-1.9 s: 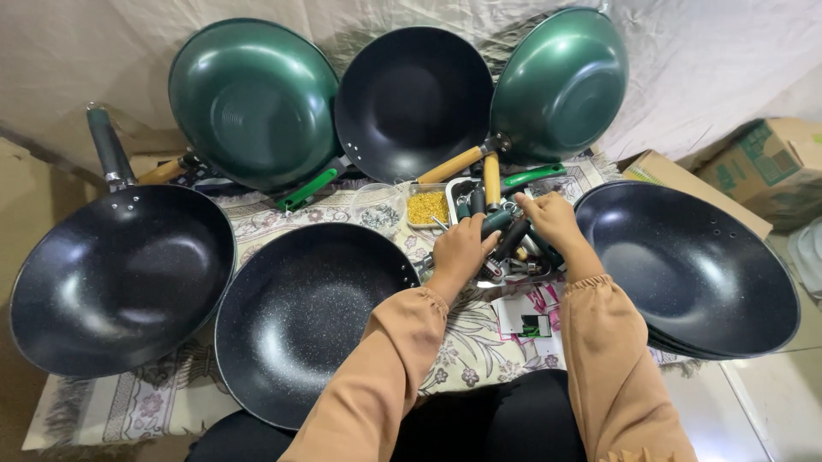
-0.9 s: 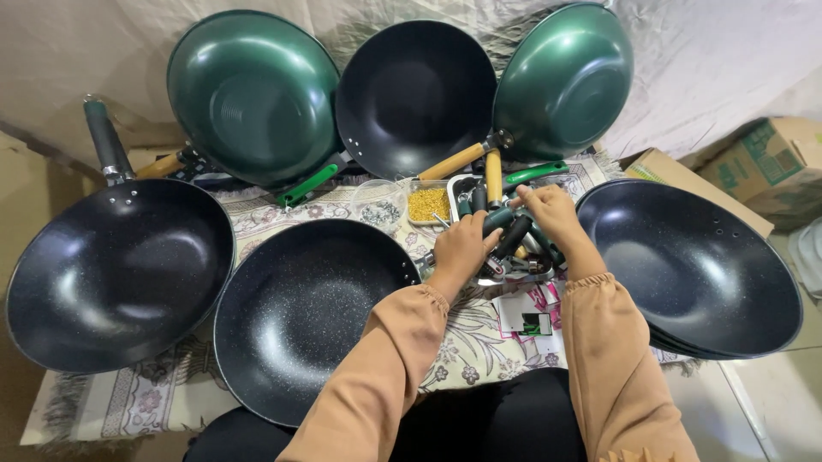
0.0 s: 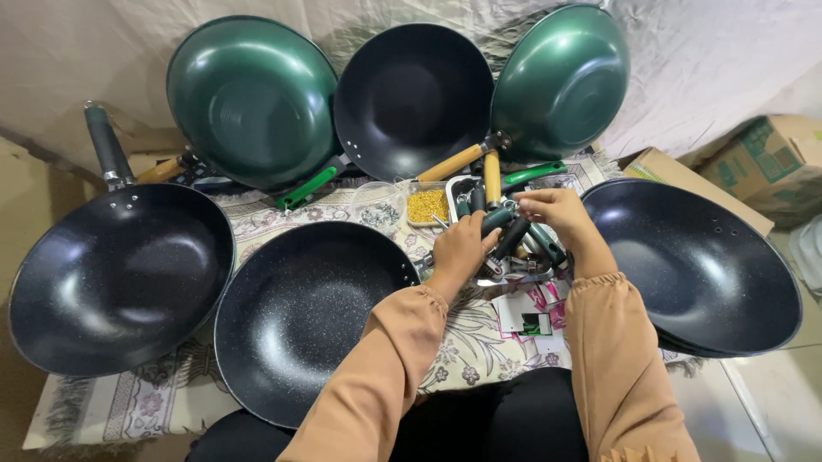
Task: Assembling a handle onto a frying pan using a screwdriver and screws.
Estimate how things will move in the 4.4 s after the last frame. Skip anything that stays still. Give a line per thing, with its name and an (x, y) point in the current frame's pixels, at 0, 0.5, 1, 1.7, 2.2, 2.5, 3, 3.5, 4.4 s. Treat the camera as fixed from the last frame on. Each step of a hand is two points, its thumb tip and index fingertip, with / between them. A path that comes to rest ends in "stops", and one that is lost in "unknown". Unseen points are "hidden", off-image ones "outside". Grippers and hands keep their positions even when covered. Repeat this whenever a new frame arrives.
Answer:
right hand: (519, 202)/(518, 193) (518, 205)/(522, 197) (521, 220)/(519, 205) (517, 214)/(516, 202) (516, 211)/(513, 201) (519, 211)/(517, 193) (526, 220)/(518, 200) (524, 220)/(514, 208) (523, 205)/(519, 204)

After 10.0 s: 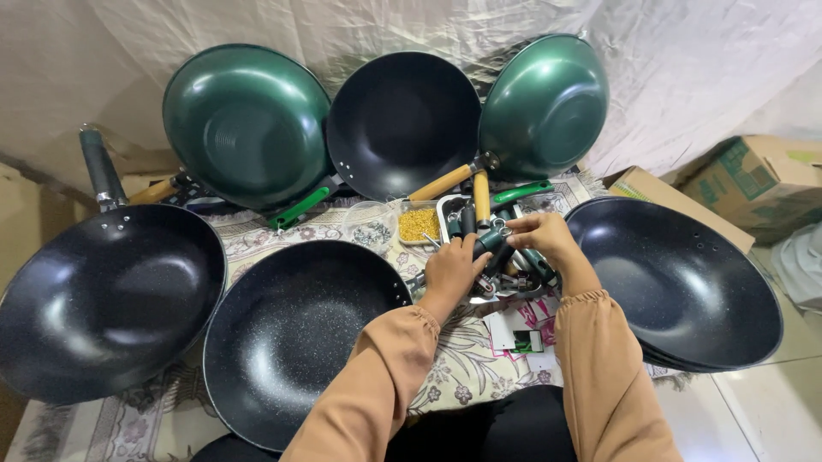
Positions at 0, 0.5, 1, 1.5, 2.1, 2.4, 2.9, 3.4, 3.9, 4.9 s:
right hand: (506, 241)/(509, 223) (505, 224)/(509, 222) (508, 225)/(511, 222) (512, 233)/(512, 221) (513, 237)/(512, 223) (507, 228)/(509, 222) (510, 230)/(511, 222) (512, 238)/(510, 224) (510, 223)/(511, 220) (502, 225)/(506, 220)

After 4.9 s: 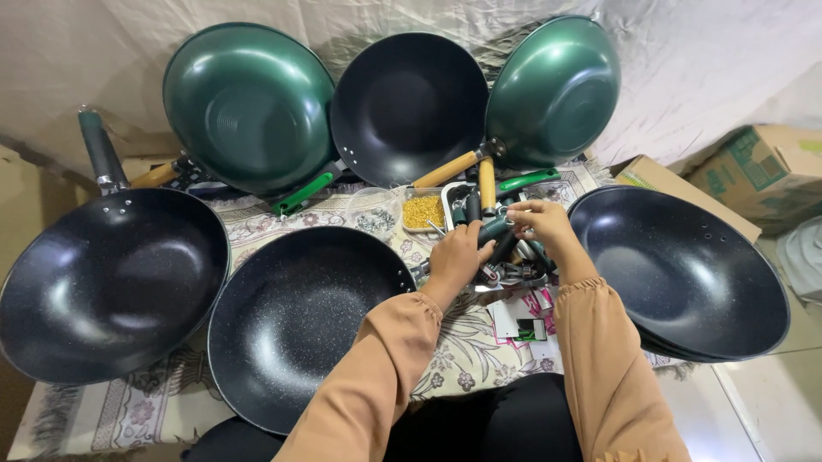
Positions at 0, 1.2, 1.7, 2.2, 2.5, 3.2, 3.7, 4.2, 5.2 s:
left hand: (494, 243)/(478, 229) (493, 242)/(477, 228) (494, 240)/(477, 226) (494, 239)/(477, 226) (498, 246)/(477, 223) (495, 242)/(476, 229) (467, 254)/(451, 244) (463, 255)/(450, 241) (462, 256)/(438, 252)
right hand: (508, 212)/(512, 207) (517, 237)/(508, 212) (513, 221)/(508, 211) (508, 212)/(510, 208) (507, 213)/(509, 212) (505, 207)/(508, 212) (502, 204)/(506, 227) (499, 206)/(505, 218) (504, 206)/(512, 228)

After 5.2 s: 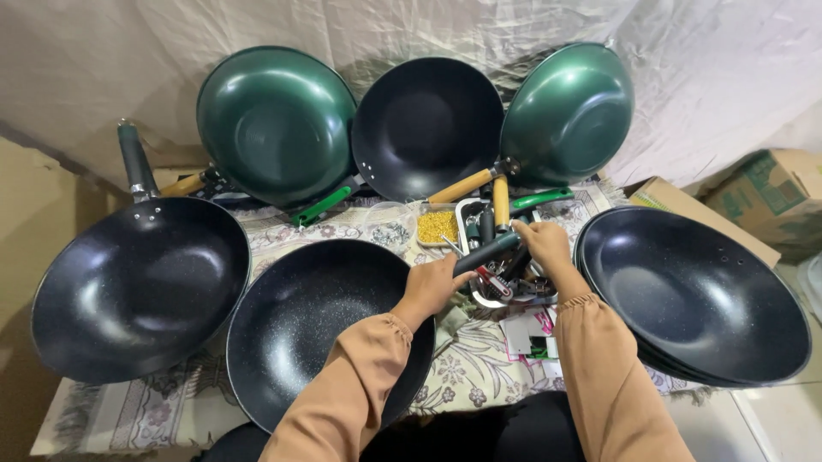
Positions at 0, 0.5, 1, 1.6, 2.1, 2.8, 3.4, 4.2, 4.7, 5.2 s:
right hand: (515, 224)/(524, 246) (520, 245)/(513, 228) (514, 241)/(509, 221) (510, 229)/(510, 217) (510, 219)/(512, 219) (520, 240)/(509, 224) (509, 231)/(507, 223) (513, 226)/(509, 215) (512, 224)/(510, 217) (510, 219)/(511, 219)

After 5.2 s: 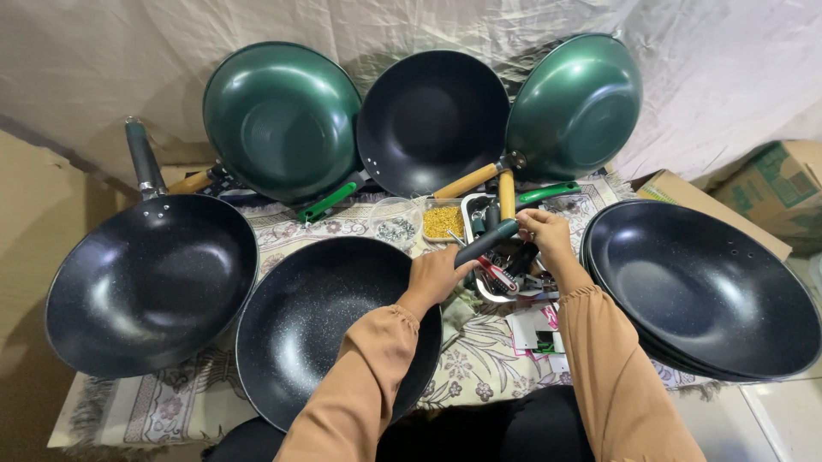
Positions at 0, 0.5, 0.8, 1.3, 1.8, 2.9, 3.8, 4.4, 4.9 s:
right hand: (519, 213)/(520, 213) (515, 211)/(514, 208) (516, 211)/(515, 212) (513, 210)/(513, 206) (509, 209)/(511, 210) (510, 209)/(513, 213) (505, 198)/(516, 226) (504, 200)/(510, 221) (497, 201)/(510, 219)

